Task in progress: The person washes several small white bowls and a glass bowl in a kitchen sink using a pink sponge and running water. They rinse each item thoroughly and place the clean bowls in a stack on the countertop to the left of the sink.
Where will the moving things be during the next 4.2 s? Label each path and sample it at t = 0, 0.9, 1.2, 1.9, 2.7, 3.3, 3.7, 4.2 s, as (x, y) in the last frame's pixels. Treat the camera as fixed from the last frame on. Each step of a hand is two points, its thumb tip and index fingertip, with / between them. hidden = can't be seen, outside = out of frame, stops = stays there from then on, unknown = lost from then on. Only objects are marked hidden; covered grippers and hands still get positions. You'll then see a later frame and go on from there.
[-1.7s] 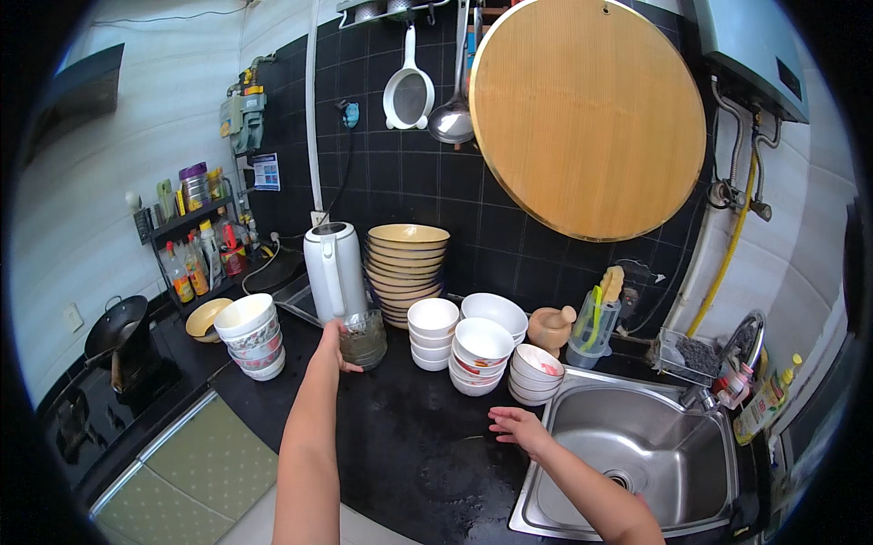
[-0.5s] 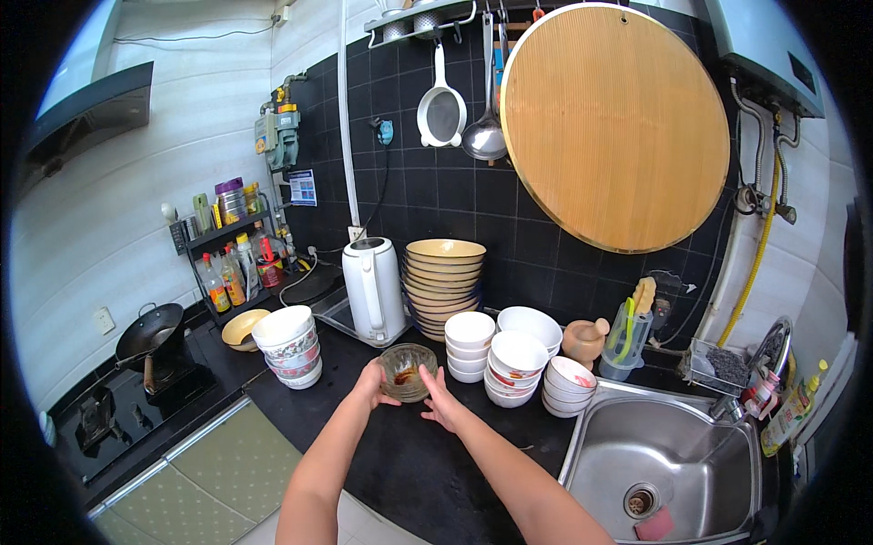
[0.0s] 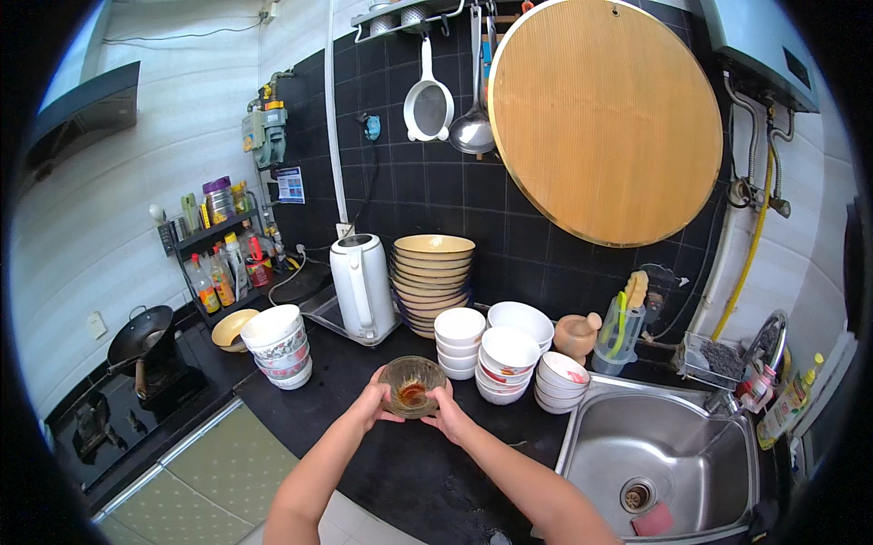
clear glass bowl: (412, 384) (626, 457) (613, 467) (611, 447) (624, 419) (658, 458) (658, 456) (670, 459)
pink sponge: (652, 519) (652, 519) (652, 519) (652, 519) (672, 474) (718, 452) (695, 453) (684, 467)
left hand: (393, 396)/(390, 367) (613, 458)/(615, 458) (601, 464)/(600, 469) (601, 445)/(587, 453) (610, 424)/(607, 431) (645, 465)/(647, 469) (651, 465)/(643, 453) (662, 471)/(661, 460)
right hand: (428, 393)/(435, 377) (645, 456)/(632, 457) (627, 464)/(614, 470) (630, 454)/(627, 460) (667, 469)/(663, 468) (707, 438)/(706, 441) (669, 460)/(672, 456) (669, 479)/(670, 476)

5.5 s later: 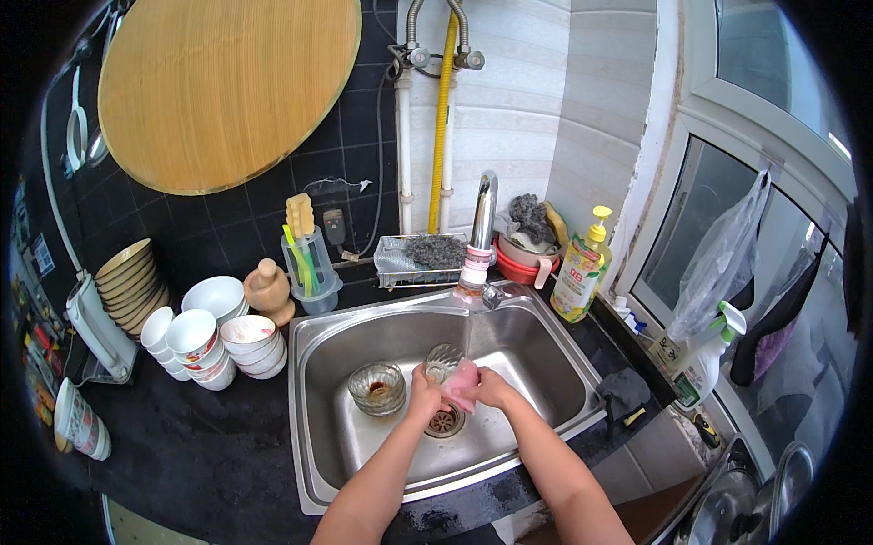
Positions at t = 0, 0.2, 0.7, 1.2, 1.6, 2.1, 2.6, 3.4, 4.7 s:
clear glass bowl: (445, 368) (468, 389) (453, 360) (449, 359) (452, 366) (449, 361) (464, 406) (446, 375) (449, 363)
pink sponge: (461, 384) (469, 365) (453, 382) (468, 369) (468, 369) (462, 382) hidden hidden (434, 352)
left hand: (439, 383)/(427, 363) (456, 392)/(453, 378) (441, 383)/(425, 352) (447, 384)/(427, 357) (448, 384)/(434, 372) (451, 381)/(435, 368) (454, 398)/(456, 384) (434, 378)/(445, 386) (451, 376)/(451, 366)
right hand: (464, 387)/(474, 378) (471, 379)/(475, 362) (451, 378)/(455, 394) (464, 370)/(467, 371) (464, 370)/(470, 372) (462, 377)/(466, 381) (448, 383)/(442, 375) (438, 407)/(438, 390) (436, 374)/(431, 362)

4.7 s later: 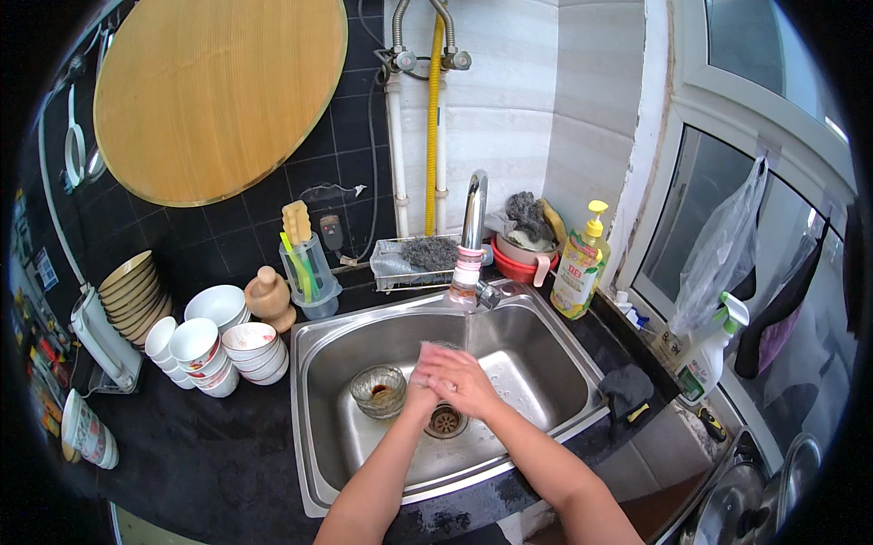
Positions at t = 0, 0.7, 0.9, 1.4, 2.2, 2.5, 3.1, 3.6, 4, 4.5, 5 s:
clear glass bowl: (442, 365) (446, 358) (463, 364) (496, 395) stops
clear glass bowl: (378, 390) (378, 390) (378, 390) (383, 389) (385, 389) (408, 362) (447, 375) (455, 380) (455, 386) (461, 385) (470, 382)
pink sponge: (432, 354) (469, 380) (481, 385) (488, 374) (499, 356) (495, 355) (457, 388) (464, 374) (463, 379) (463, 372) (472, 371)
left hand: (454, 378)/(453, 368) (456, 388)/(459, 385) (467, 385)/(466, 380) (369, 383)/(348, 388) (358, 377)/(354, 383) (394, 371)/(385, 373) (442, 390)/(422, 384) (455, 392)/(454, 386) (445, 397)/(446, 390) (447, 388)/(447, 378) (449, 391)/(441, 367)
right hand: (437, 376)/(432, 364) (466, 362)/(464, 368) (489, 362)/(488, 371) (506, 381)/(514, 388) (496, 358)/(505, 358) (492, 358)/(501, 354) (462, 398)/(465, 394) (460, 395)/(450, 379) (476, 390)/(464, 368) (465, 370)/(478, 362) (466, 376)/(480, 365)

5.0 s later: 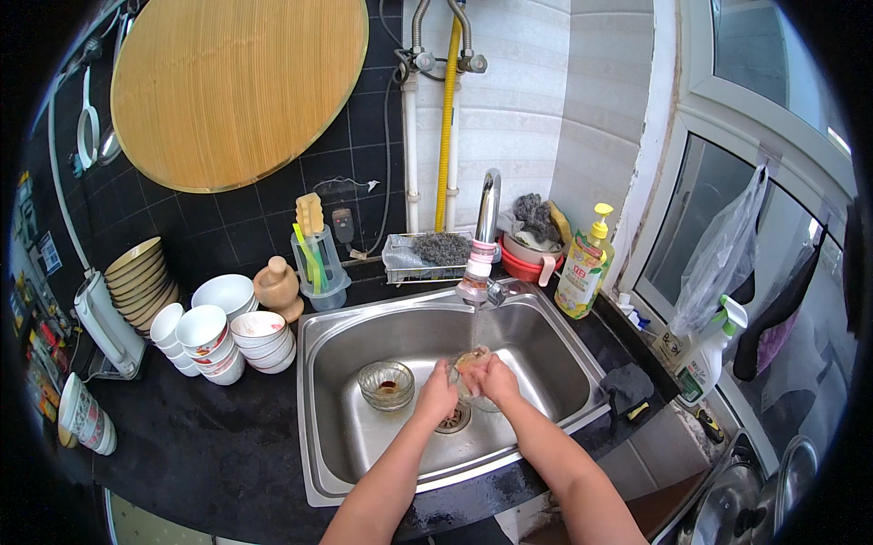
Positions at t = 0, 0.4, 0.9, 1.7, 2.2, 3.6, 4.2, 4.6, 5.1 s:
clear glass bowl: (473, 376) (458, 363) (470, 374) (471, 381) (477, 367) (459, 352) (478, 350) (445, 354) (475, 349)
pink sponge: (475, 367) (466, 375) (475, 365) (469, 357) (451, 358) (472, 338) (476, 338) (442, 343) (476, 356)
left hand: (452, 386)/(444, 362) (452, 378)/(434, 355) (459, 388)/(445, 372) (454, 390)/(447, 376) (438, 359)/(458, 373) (458, 366)/(460, 361) (468, 376)/(468, 370) (436, 360)/(436, 355) (447, 362)/(453, 359)
right hand: (469, 372)/(482, 361) (464, 373)/(470, 373) (475, 361)/(488, 362) (466, 369)/(470, 360) (448, 374)/(451, 360) (474, 341)/(472, 335) (481, 332)/(471, 334) (437, 377)/(440, 344) (490, 332)/(468, 342)

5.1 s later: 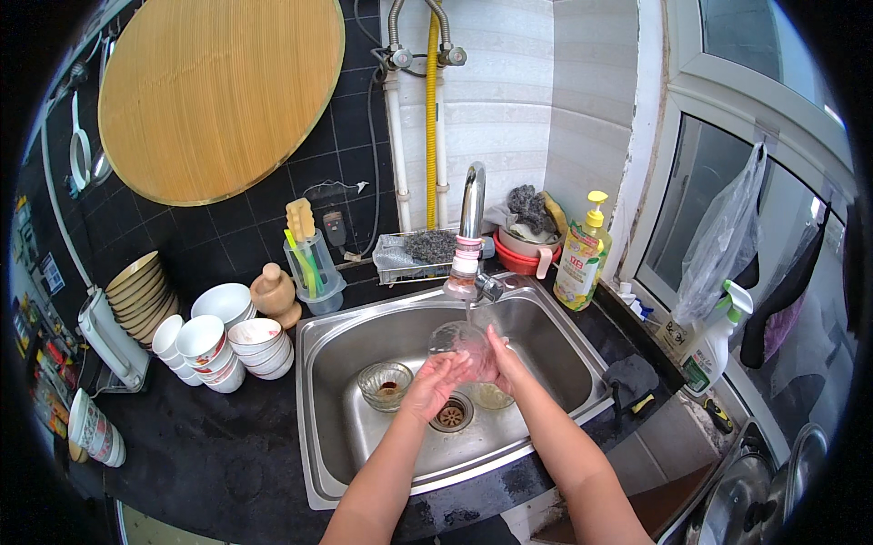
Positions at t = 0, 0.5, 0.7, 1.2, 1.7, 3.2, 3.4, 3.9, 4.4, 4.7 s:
clear glass bowl: (458, 350) (450, 349) (438, 358) (479, 377) (497, 390) (490, 398) stops
clear glass bowl: (385, 384) (385, 384) (385, 384) (385, 384) (385, 384) (454, 367) (448, 370) (455, 366) (452, 369) (466, 385)
pink sponge: (476, 353) (476, 344) (468, 359) (479, 381) (483, 392) (480, 354) (455, 365) (455, 363) (454, 389) (453, 359)
left hand: (446, 361)/(452, 357) (440, 361)/(444, 359) (436, 360)/(440, 362) (429, 364)/(432, 362) (402, 364)/(393, 366) (443, 372)/(451, 375) (445, 384)/(456, 386) (436, 364)/(452, 376) (429, 365)/(436, 371) (453, 394)/(464, 390)
right hand: (490, 329)/(468, 340) (472, 348)/(470, 336) (463, 368)/(465, 354) (484, 384)/(482, 382) (480, 400)/(486, 396) (481, 359)/(484, 349) (466, 373)/(461, 362) (455, 386)/(453, 379) (462, 396)/(463, 396) (463, 379)/(457, 373)

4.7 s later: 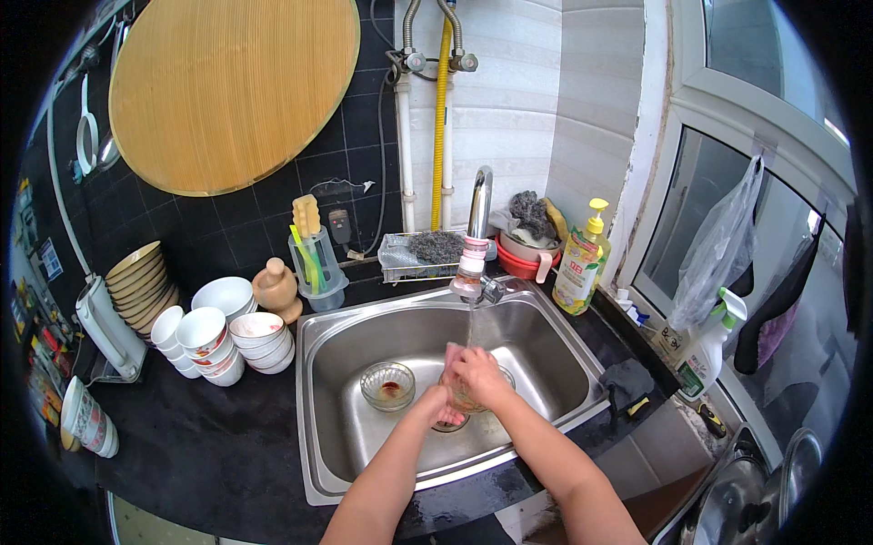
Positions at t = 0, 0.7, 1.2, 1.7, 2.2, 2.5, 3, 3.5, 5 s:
clear glass bowl: (464, 386) (460, 371) (465, 373) (464, 349) (458, 364) (471, 352) (455, 353) (473, 363) (486, 387)
pink sponge: (453, 360) (448, 374) (472, 366) (488, 347) (445, 348) (483, 347) (477, 363) (500, 370) (492, 345)
left hand: (451, 395)/(462, 391) (434, 362)/(445, 376) (437, 353)/(464, 371) (461, 367)/(463, 363) (467, 382)/(467, 374) (468, 379)/(468, 372) (457, 381)/(464, 380) (435, 361)/(438, 363) (376, 376)/(371, 382)
right hand: (463, 379)/(456, 373) (454, 407)/(447, 370) (462, 354)/(460, 361) (491, 335)/(487, 338) (454, 354)/(448, 342) (488, 334)/(470, 332) (465, 357)/(460, 360) (496, 374)/(505, 374) (489, 352)/(501, 343)

